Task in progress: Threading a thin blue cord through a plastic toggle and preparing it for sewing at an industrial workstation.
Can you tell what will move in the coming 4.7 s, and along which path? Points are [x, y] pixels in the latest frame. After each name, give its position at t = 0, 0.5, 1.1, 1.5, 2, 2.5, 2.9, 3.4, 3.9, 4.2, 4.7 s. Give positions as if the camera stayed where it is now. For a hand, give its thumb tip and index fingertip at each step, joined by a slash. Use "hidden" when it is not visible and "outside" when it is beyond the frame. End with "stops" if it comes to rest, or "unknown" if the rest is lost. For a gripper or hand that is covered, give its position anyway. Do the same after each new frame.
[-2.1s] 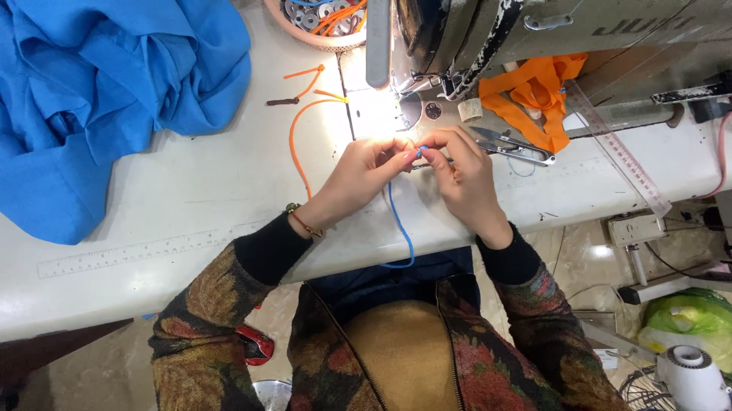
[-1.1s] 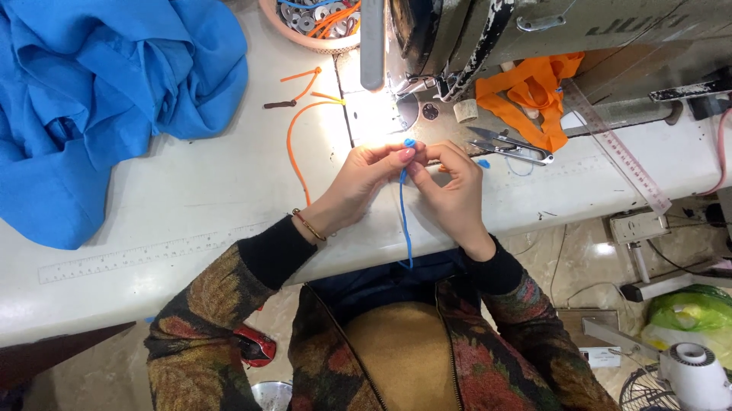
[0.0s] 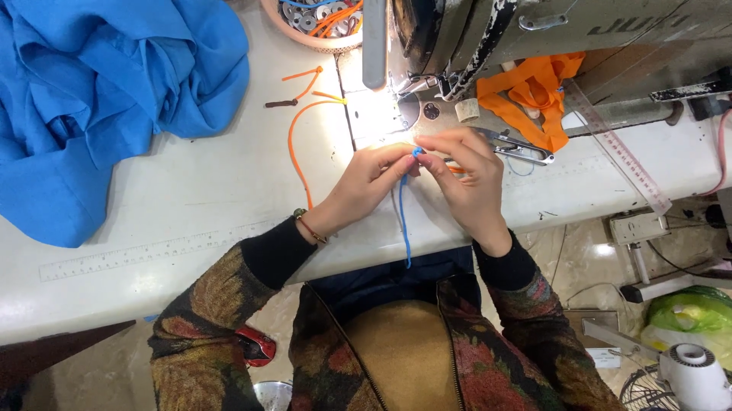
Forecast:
left hand: [411, 157]/[427, 158] [409, 152]/[423, 170] [410, 153]/[423, 149] [412, 163]/[418, 160] [413, 155]/[421, 151] [412, 151]/[419, 150] [415, 154]/[423, 150] [413, 152]/[423, 146] [416, 155]/[425, 142] [415, 151]/[426, 143] [411, 149]/[421, 149]

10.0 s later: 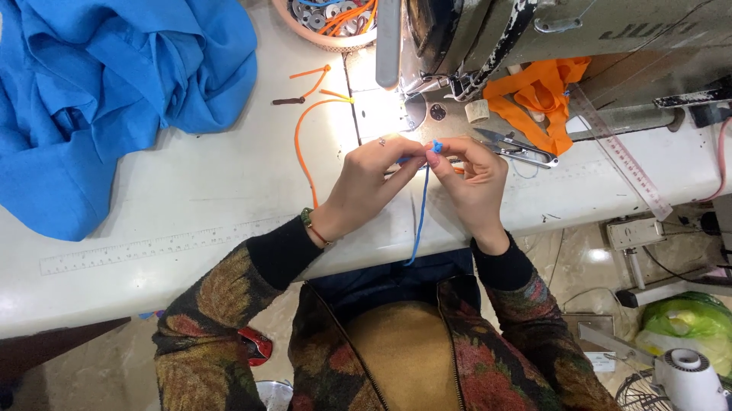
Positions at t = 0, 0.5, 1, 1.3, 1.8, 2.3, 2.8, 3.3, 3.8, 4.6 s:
thin blue cord with knotted end: [424, 196] [427, 197] [427, 196] [427, 196] [424, 196] [415, 196] [411, 196] [403, 196] [414, 196] [415, 197]
left hand: [421, 161]/[429, 151] [424, 164]/[427, 156] [424, 162]/[430, 154] [425, 167]/[429, 161] [432, 169]/[427, 131] [423, 156]/[426, 140] [423, 157]/[424, 148] [416, 154]/[419, 149] [420, 154]/[432, 138] [419, 154]/[427, 144]
right hand: [422, 153]/[428, 147] [431, 148]/[432, 143] [427, 154]/[435, 133] [433, 147]/[442, 133] [421, 163]/[449, 135] [413, 159]/[446, 147] [418, 157]/[452, 152] [407, 165]/[441, 155] [421, 153]/[439, 141] [426, 154]/[435, 151]

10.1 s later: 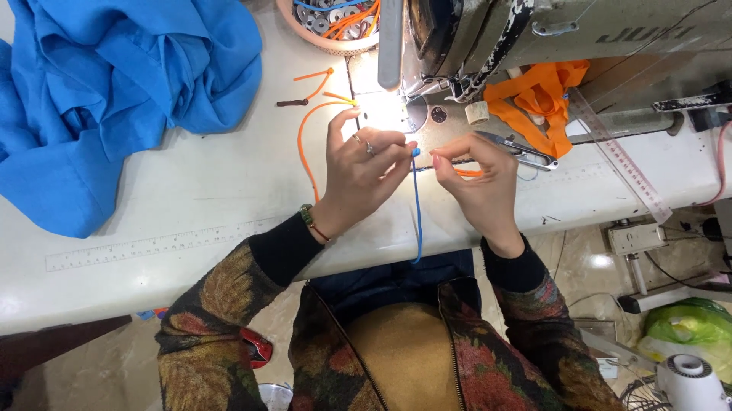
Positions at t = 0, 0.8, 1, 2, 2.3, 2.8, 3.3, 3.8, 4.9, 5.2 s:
thin blue cord with knotted end: [416, 196] [421, 196] [424, 197] [424, 197] [426, 196] [420, 193] [423, 194] [425, 194] [440, 206] [440, 221]
left hand: [410, 148]/[408, 155] [417, 152]/[425, 147] [415, 156]/[419, 152] [413, 149]/[412, 154] [414, 153]/[414, 150] [416, 148]/[422, 144] [415, 150]/[415, 142] [418, 153]/[426, 149] [412, 140]/[417, 139] [410, 142]/[415, 139]
right hand: [433, 153]/[433, 155] [433, 147]/[437, 144] [429, 154]/[433, 150] [424, 156]/[427, 159] [419, 157]/[419, 147] [426, 150]/[429, 134] [419, 149]/[424, 142] [420, 148]/[423, 141] [423, 146]/[422, 146] [425, 145]/[425, 147]

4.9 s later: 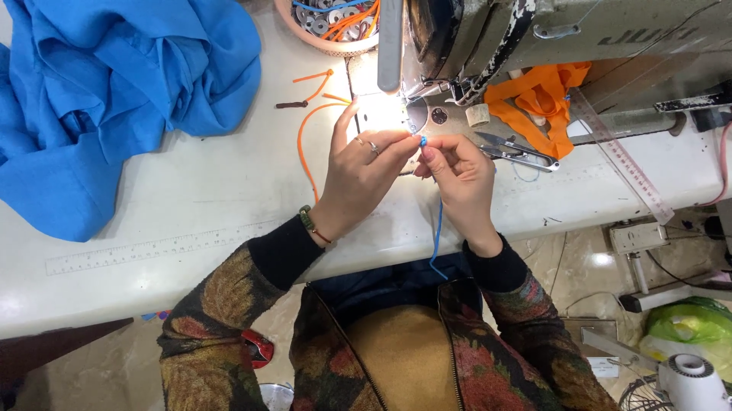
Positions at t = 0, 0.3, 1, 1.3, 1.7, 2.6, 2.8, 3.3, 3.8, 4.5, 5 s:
thin blue cord with knotted end: [440, 208] [441, 222] [440, 223] [440, 224] [441, 198] [436, 198] [422, 198] [415, 198] [403, 203] [409, 198] [414, 199]
left hand: [412, 142]/[417, 140] [410, 144]/[415, 140] [416, 147]/[411, 150] [416, 154]/[416, 149] [426, 165]/[426, 136] [425, 156]/[434, 151] [422, 154]/[429, 152] [417, 155]/[426, 145] [416, 157]/[416, 150] [420, 157]/[429, 149] [420, 153]/[428, 148]
right hand: [423, 148]/[423, 147] [425, 146]/[425, 148] [422, 147]/[420, 148] [422, 148]/[419, 151] [428, 146]/[421, 153] [426, 145]/[412, 165] [429, 147]/[437, 110] [421, 149]/[422, 130] [420, 156]/[421, 142] [421, 161]/[427, 139] [428, 148]/[436, 139]

